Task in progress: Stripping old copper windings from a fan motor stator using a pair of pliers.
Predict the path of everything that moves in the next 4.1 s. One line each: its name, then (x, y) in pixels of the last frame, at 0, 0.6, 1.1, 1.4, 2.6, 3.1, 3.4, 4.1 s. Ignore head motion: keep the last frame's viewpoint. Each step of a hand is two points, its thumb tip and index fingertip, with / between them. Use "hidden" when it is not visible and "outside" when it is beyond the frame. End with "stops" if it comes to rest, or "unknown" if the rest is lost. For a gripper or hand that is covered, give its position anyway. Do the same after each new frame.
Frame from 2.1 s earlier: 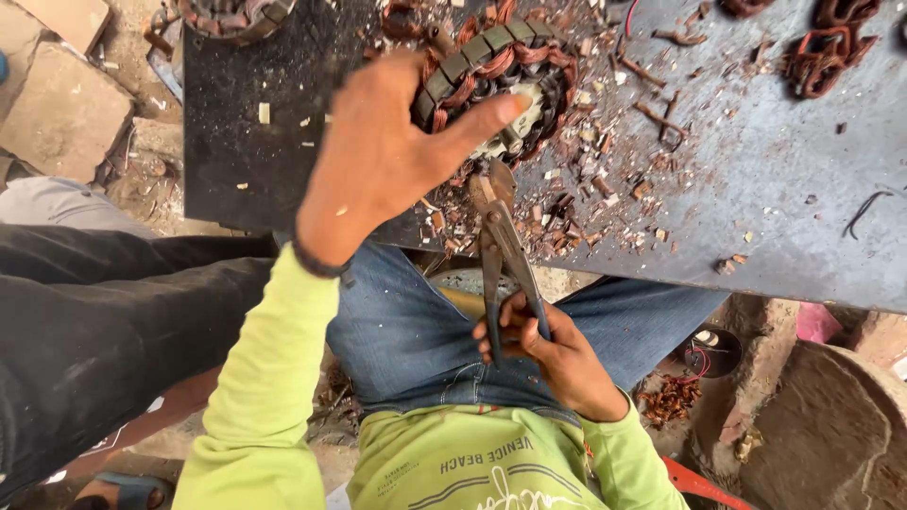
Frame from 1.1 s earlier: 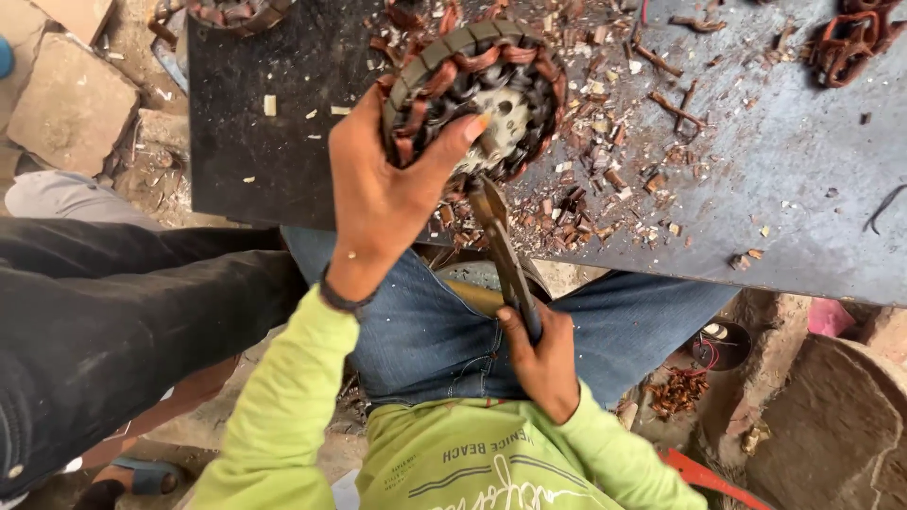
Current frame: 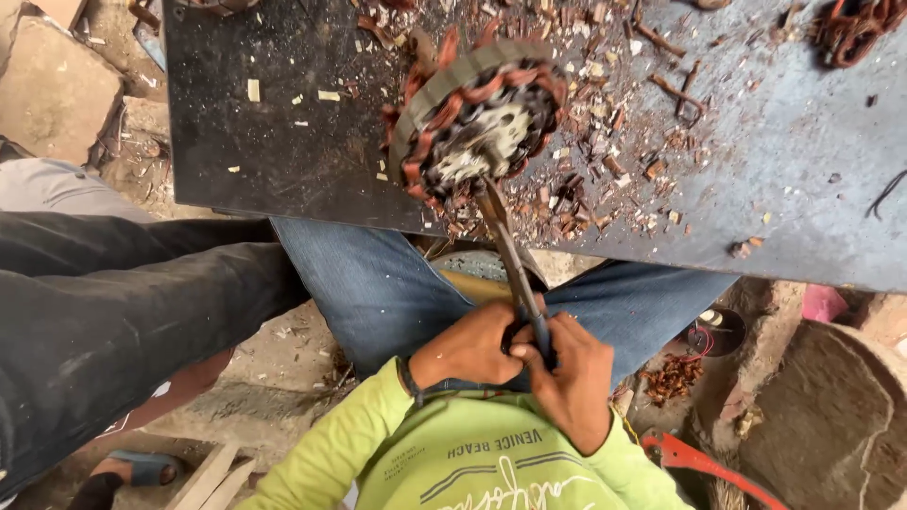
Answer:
fan motor stator with copper windings and shaft: (476, 120) (519, 83) (507, 73) (471, 84) (486, 91) (511, 82) (521, 93) (521, 93)
metal cutting pliers with dark handles: (513, 266) (517, 248) (510, 244) (522, 237) (515, 243) (528, 242) (534, 252) (489, 295)
left hand: (518, 350)/(521, 334) (506, 368)/(495, 333) (501, 113)/(458, 78) (463, 126)/(445, 49) (495, 110)/(456, 93) (507, 135)/(430, 82) (549, 377)/(537, 317) (542, 344)/(541, 290)
right hand: (515, 348)/(528, 340) (533, 324)/(504, 318) (539, 319)/(503, 315) (560, 310)/(539, 312) (539, 302)/(516, 321) (516, 318)/(527, 304) (526, 324)/(544, 319) (485, 402)/(514, 346)

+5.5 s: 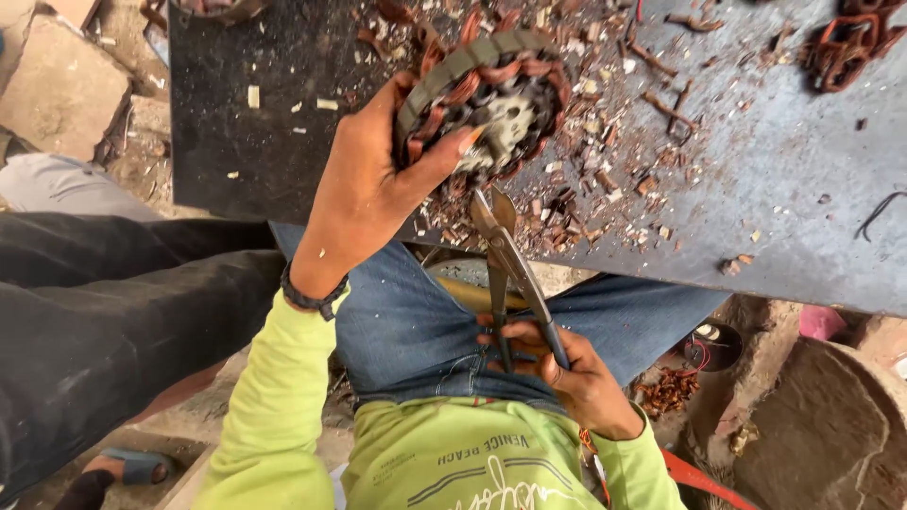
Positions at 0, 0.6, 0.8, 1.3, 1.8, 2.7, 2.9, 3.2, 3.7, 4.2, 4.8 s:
fan motor stator with copper windings and shaft: (482, 108) (475, 109) (474, 102) (485, 119) (489, 121) (489, 121) (489, 121) (489, 121) (469, 125) (466, 135) (476, 135)
metal cutting pliers with dark handles: (512, 275) (515, 257) (523, 246) (514, 262) (505, 269) (499, 260) (499, 273) (497, 266) (532, 285) (518, 282) (514, 273)
left hand: (470, 140)/(452, 102) (455, 144)/(443, 81) (454, 150)/(440, 85) (486, 140)/(449, 119) (445, 182)/(377, 143) (518, 386)/(525, 337) (468, 387)/(426, 346) (491, 159)/(406, 112) (458, 197)/(473, 178) (437, 185)/(436, 186) (431, 187)/(448, 179)
right hand: (546, 358)/(502, 330) (555, 336)/(521, 318) (564, 319)/(531, 301) (511, 314)/(513, 333) (488, 348)/(504, 313) (503, 346)/(490, 335) (518, 350)/(473, 333) (508, 341)/(474, 333) (531, 355)/(522, 324) (526, 362)/(509, 336) (534, 349)/(523, 344)

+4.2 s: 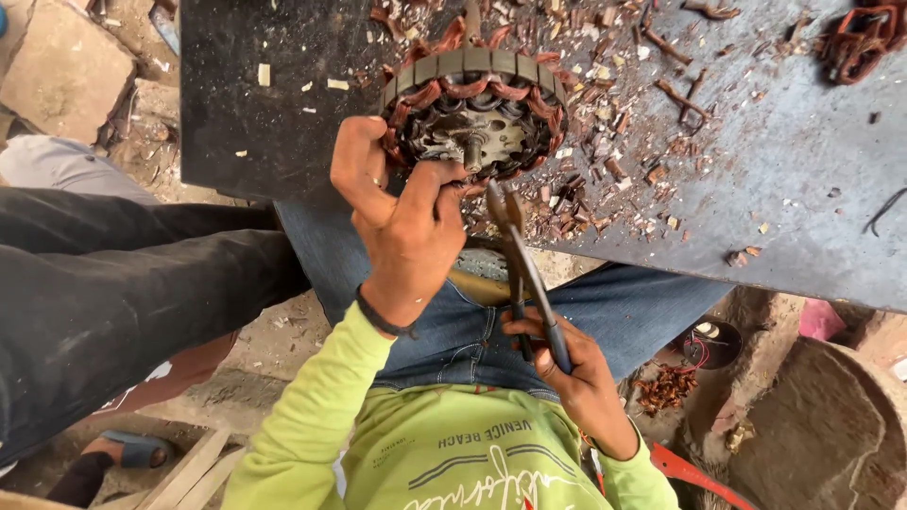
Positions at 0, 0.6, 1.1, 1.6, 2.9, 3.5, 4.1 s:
fan motor stator with copper windings and shaft: (475, 116) (485, 116) (498, 113) (499, 131) outside (495, 51) (541, 76)
metal cutting pliers with dark handles: (523, 269) (519, 260) (525, 250) (515, 269) (646, 79) (582, 210) (549, 251)
left hand: (444, 168)/(444, 167) (438, 170)/(456, 160) (441, 165)/(467, 162) (476, 175)/(453, 128) outside outside/(421, 19) (494, 253)/(461, 231)
right hand: (529, 349)/(513, 324) (539, 335)/(526, 331) (545, 312)/(523, 320) (523, 328)/(502, 330) (768, 172)/(776, 167) (634, 308)/(621, 285) (553, 323)/(561, 331)

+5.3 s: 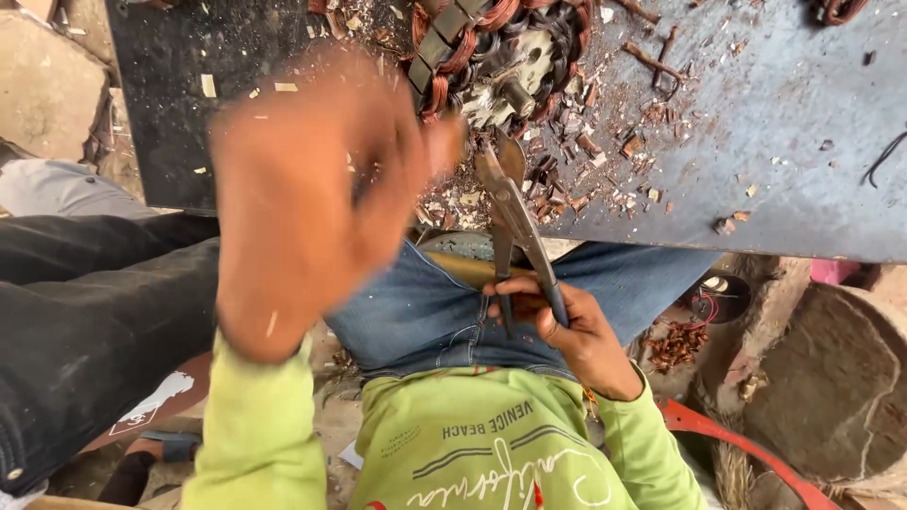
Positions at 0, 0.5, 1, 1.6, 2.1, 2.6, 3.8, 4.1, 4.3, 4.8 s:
fan motor stator with copper windings and shaft: (500, 60) (472, 69) (461, 73) (452, 90) (388, 127) (442, 90) (466, 78) (440, 92) (436, 95) (441, 101)
metal cutting pliers with dark handles: (516, 232) (532, 223) (521, 223) (500, 243) (480, 239) (496, 263) (496, 242) (475, 249) (487, 245) (495, 237)
left hand: (470, 186)/(423, 194) (480, 54)/(457, 0) (421, 54)/outside (415, 74)/(401, 55) (339, 99)/(337, 81) (467, 111)/(397, 91) (467, 366)/(436, 330) (420, 56)/(405, 25) (463, 81)/(423, 40) (447, 108)/(406, 61)
right hand: (539, 314)/(501, 291) (569, 302)/(567, 294) (540, 299)/(561, 279) (496, 315)/(502, 315) (500, 270)/(519, 279) (499, 323)/(535, 293) (519, 317)/(486, 311) (510, 324)/(475, 318) (515, 320)/(497, 304) (526, 294)/(509, 291)

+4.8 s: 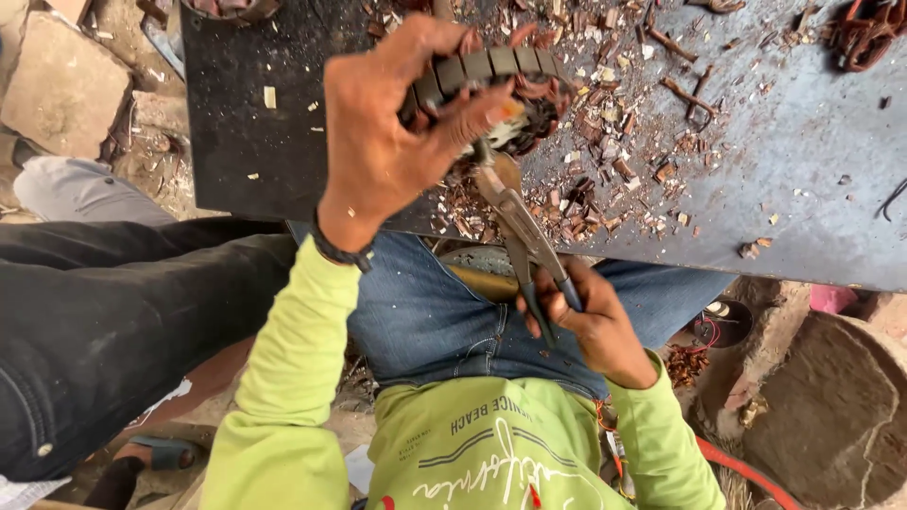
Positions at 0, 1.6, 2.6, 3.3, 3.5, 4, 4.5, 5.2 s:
fan motor stator with copper windings and shaft: (482, 102) (482, 86) (460, 88) (459, 88) (460, 91) (485, 93) (485, 105) (485, 114)
metal cutting pliers with dark handles: (524, 238) (567, 232) (508, 250) (507, 254) (515, 236) (480, 247) (567, 258) (525, 271)
left hand: (513, 103)/(476, 56) (456, 16)/outside (489, 60)/(439, 68) (473, 68)/(437, 75) (482, 68)/(453, 68) (523, 94)/(495, 55) (489, 123)/(452, 67) (496, 143)/(467, 69)
right hand: (552, 295)/(532, 292) (569, 295)/(588, 278) (500, 346)/(515, 333) (534, 344)/(504, 306) (544, 327)/(511, 310) (510, 325)/(500, 293) (587, 344)/(563, 317) (557, 356)/(534, 335)

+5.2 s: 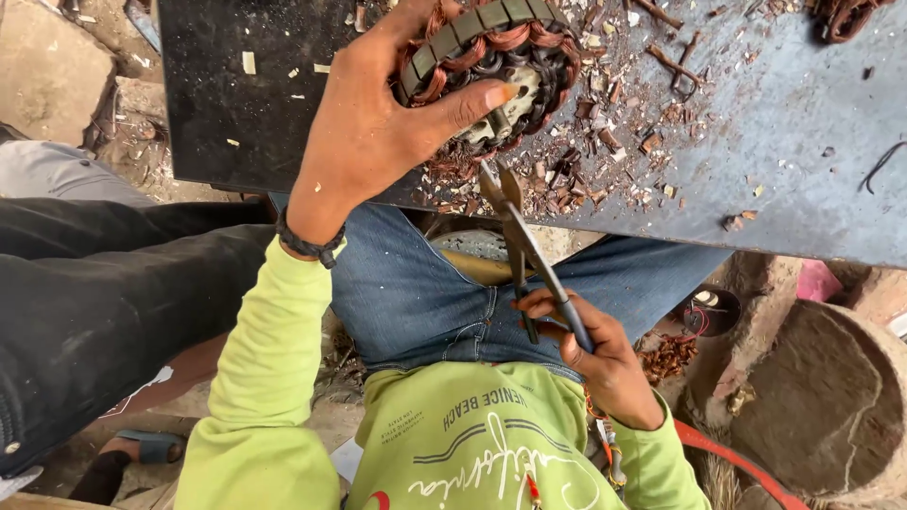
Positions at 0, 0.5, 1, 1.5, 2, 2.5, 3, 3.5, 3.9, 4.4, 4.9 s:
fan motor stator with copper windings and shaft: (488, 76) (503, 68) (496, 74) (501, 87) (543, 46) (543, 46) (543, 46) (501, 37) (497, 40) (495, 69) (461, 75)
metal cutting pliers with dark handles: (524, 249) (523, 227) (509, 234) (505, 240) (547, 241) (523, 216) (510, 221) (512, 217) (514, 216) (515, 229) (497, 239)
left hand: (499, 107)/(469, 31) (512, 88)/(492, 40) (501, 93)/(478, 59) (499, 108)/(471, 82) (518, 293)/(518, 271) (543, 329)/(542, 318) (532, 88)/(427, 50) (501, 66)/outside (495, 72)/(477, 16) (485, 96)/(472, 34) (455, 93)/(431, 41)
right hand: (558, 334)/(534, 315) (553, 308)/(532, 286) (518, 295)/(493, 298) (494, 292)/(501, 306) (540, 322)/(536, 295) (531, 290)/(524, 301) (532, 284)/(495, 287) (547, 276)/(508, 267) (528, 286)/(512, 267) (532, 279)/(526, 304) (504, 286)/(516, 277)

